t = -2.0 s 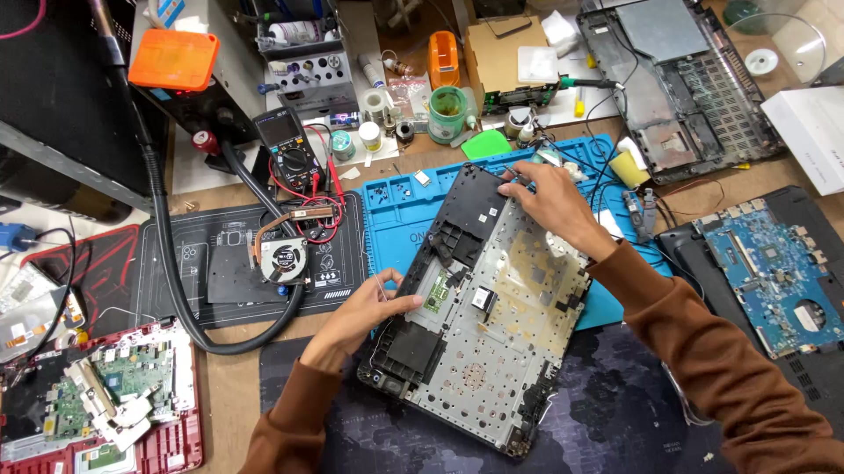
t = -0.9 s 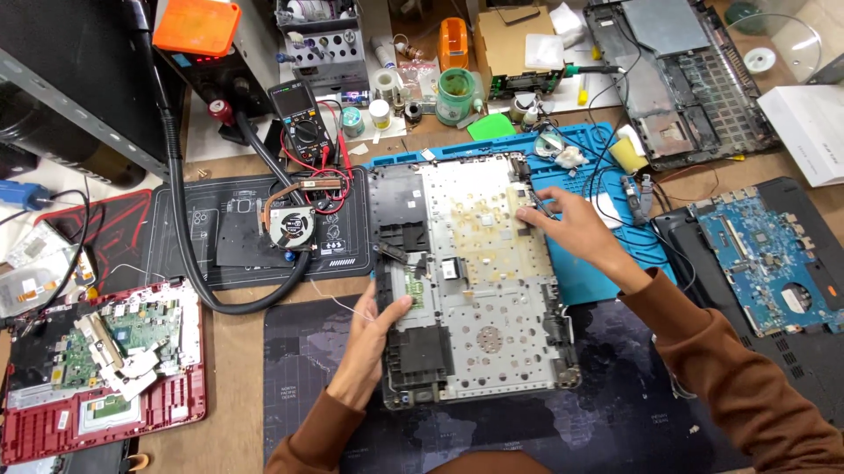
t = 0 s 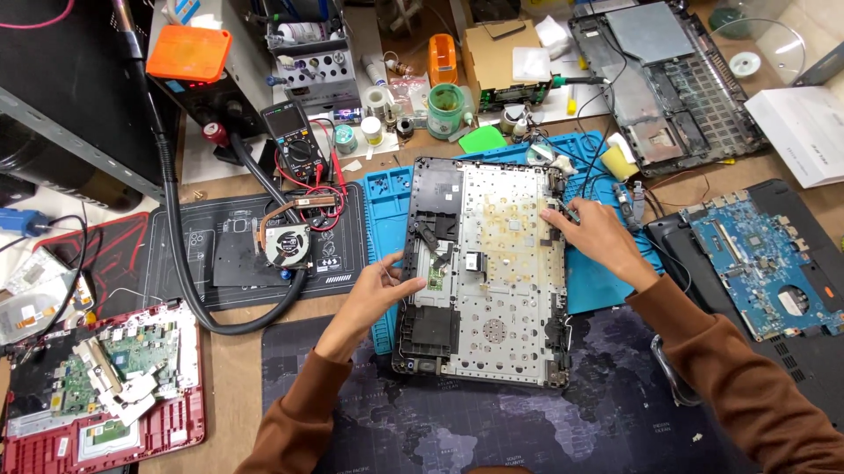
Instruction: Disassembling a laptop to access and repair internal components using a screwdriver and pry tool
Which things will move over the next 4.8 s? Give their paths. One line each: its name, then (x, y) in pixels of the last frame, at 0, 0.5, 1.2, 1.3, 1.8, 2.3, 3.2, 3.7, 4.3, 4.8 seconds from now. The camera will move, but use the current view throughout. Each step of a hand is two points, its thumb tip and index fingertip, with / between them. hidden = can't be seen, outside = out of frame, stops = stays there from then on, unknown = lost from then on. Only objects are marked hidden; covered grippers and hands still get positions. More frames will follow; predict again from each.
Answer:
small black wired laptop speaker: (427, 237) (424, 238) (422, 225) (424, 227) (438, 188) (453, 157) (436, 159) (435, 161) (432, 164) (428, 165)
black metal tweezers: (566, 212) (558, 201) hidden hidden hidden hidden hidden hidden hidden (408, 246)
left hand: (421, 285)/(407, 255) (413, 289)/(390, 247) (412, 285)/(398, 243) (413, 287)/(400, 244) (406, 282)/(398, 241) (400, 281)/(399, 248) (388, 275)/(401, 261) (388, 275)/(402, 262) (389, 277)/(403, 267) (386, 299)/(396, 294)
right hand: (553, 211)/(569, 220) (542, 199)/(569, 227) (422, 239)/(434, 227) (423, 243)/(432, 229) (433, 199)/(440, 189) (453, 168)/(458, 152) (439, 169)/(438, 155) (437, 172)/(436, 159) (435, 173)/(435, 160) (397, 264)/(392, 249)

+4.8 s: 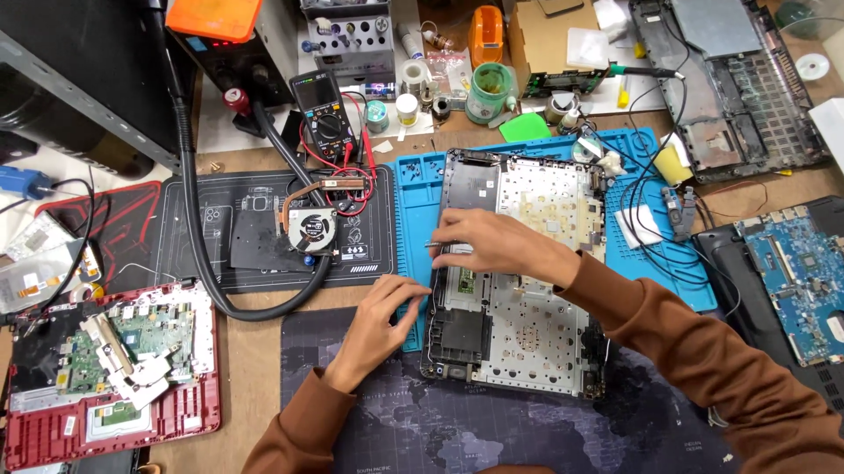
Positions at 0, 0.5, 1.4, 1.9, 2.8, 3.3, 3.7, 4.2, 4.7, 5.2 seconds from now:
black metal tweezers: (446, 244) (441, 250) (434, 246) (452, 266) (459, 277) (453, 265) (456, 266) (456, 256) stops
left hand: (418, 298)/(430, 294) (411, 303)/(429, 297) (409, 306)/(429, 304) (408, 305)/(430, 304) (410, 306)/(429, 305) (404, 296)/(418, 287) (428, 285)/(427, 284) (430, 291)/(426, 288) stops
right hand: (433, 263)/(426, 245) (436, 268)/(427, 256) (431, 260)/(424, 254) (450, 270)/(440, 263) (451, 281)/(445, 285) (442, 274)/(437, 280) (451, 272)/(446, 278) (452, 263)/(447, 264) stops

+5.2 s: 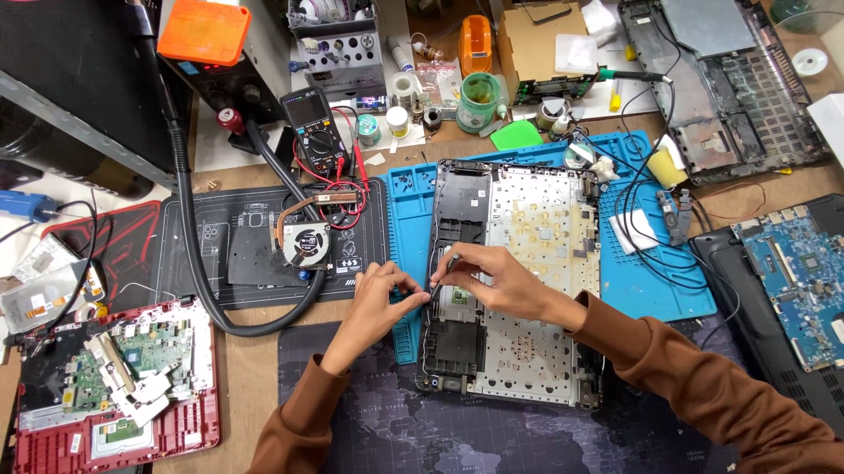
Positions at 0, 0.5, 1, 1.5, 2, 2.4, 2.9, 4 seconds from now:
black metal tweezers: (448, 267) (444, 266) (455, 244) (454, 242) (455, 240) (464, 217) (468, 201) (462, 215)
left hand: (429, 298)/(419, 300) (425, 300)/(421, 299) (423, 302)/(421, 299) (428, 299)/(420, 302) (428, 299)/(419, 305) (427, 288)/(415, 304) (428, 286)/(413, 304) (426, 285)/(431, 265)
right hand: (441, 277)/(436, 278) (439, 274)/(432, 276) (451, 251)/(444, 248) (451, 247)/(444, 244) (453, 245)/(446, 243) (462, 218)/(455, 212) (470, 197)/(467, 190) (460, 214)/(457, 212)

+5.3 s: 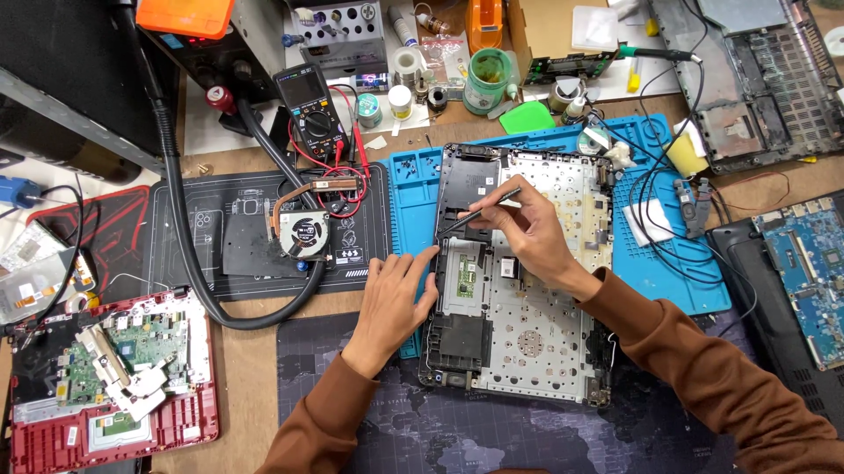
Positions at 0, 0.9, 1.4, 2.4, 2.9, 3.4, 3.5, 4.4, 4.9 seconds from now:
black metal tweezers: (480, 211) (477, 212) (484, 198) (493, 197) (482, 204) (479, 207) stops
left hand: (431, 276)/(438, 251) (432, 276)/(438, 253) (432, 276)/(440, 253) (425, 272)/(437, 257) (425, 271)/(438, 256) (424, 271)/(439, 255) (424, 272)/(437, 256) (421, 261)/(428, 242) (435, 254)/(430, 248)
right hand: (487, 207)/(483, 205) (482, 207)/(478, 204) (497, 187)/(499, 180) (478, 207)/(474, 196) (466, 209)/(465, 203) (464, 214)/(461, 208) (462, 217)/(460, 209) (460, 217)/(456, 215) (461, 219)/(457, 218)

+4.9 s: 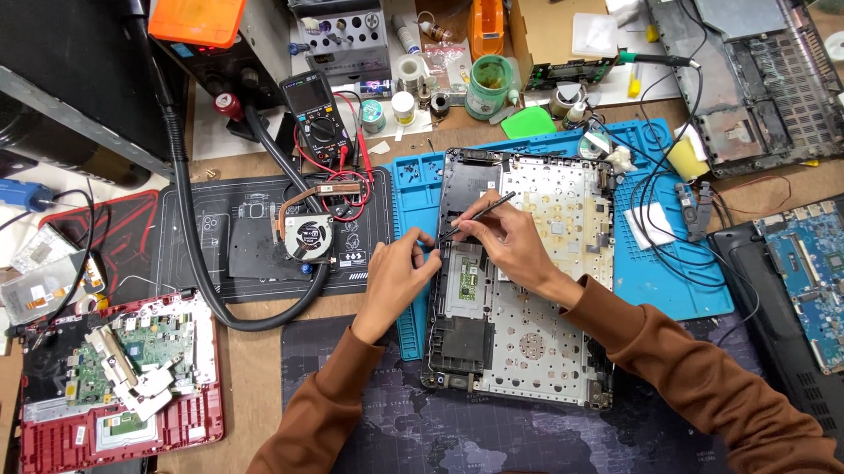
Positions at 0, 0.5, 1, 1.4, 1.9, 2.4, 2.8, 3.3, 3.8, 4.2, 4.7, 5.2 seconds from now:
black metal tweezers: (479, 215) (481, 216) (471, 210) (489, 195) (443, 229) (438, 232) (435, 233) (433, 232) (440, 203) stops
left hand: (437, 256)/(432, 250) (436, 253)/(432, 252) (439, 253)/(433, 251) (436, 253)/(440, 242) (437, 253)/(440, 245) (437, 256)/(429, 243) (437, 258)/(429, 251) (431, 261)/(440, 259) (430, 248)/(434, 238) (428, 236)/(436, 225) (435, 235)/(435, 224) (437, 235)/(435, 225)
right hand: (462, 222)/(458, 220) (462, 225)/(459, 225) (457, 221)/(453, 220) (470, 207)/(466, 202) (455, 233)/(434, 223) (452, 227)/(429, 230) (450, 226)/(419, 233) (448, 225)/(430, 236) (442, 215)/(435, 210) (439, 210)/(445, 206) stops

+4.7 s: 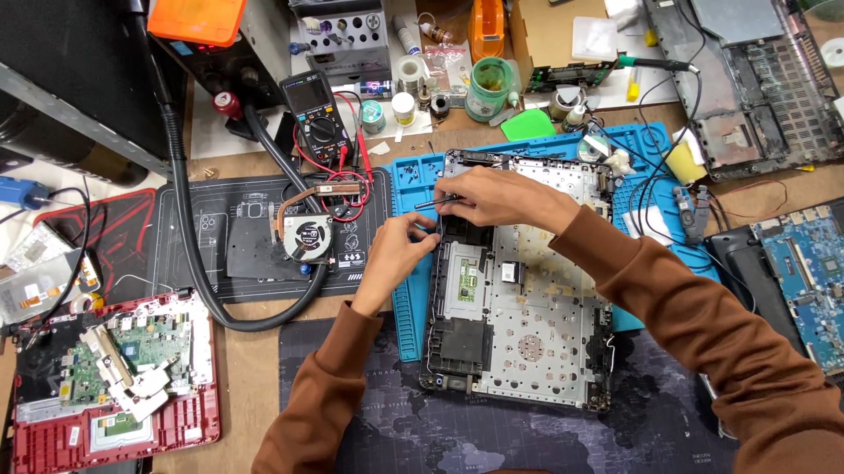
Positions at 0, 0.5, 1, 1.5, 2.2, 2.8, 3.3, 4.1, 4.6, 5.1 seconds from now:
black metal tweezers: (438, 201) (435, 204) (433, 210) (424, 218) (456, 174) (481, 150) (472, 149) (477, 140) stops
left hand: (435, 237)/(435, 225) (436, 237)/(435, 227) (438, 238)/(437, 229) (436, 241)/(437, 229) (442, 228)/(438, 226) (440, 225)/(437, 228) (443, 226)/(436, 225) (439, 223)/(432, 212) (435, 203)/(441, 194) (443, 207)/(439, 191)
right hand: (445, 212)/(445, 206) (444, 210)/(447, 206) (444, 220)/(441, 218) (442, 226)/(444, 222) (455, 196)/(453, 191) (473, 167)/(469, 164) (476, 168)/(478, 152) (484, 159)/(480, 140) stops

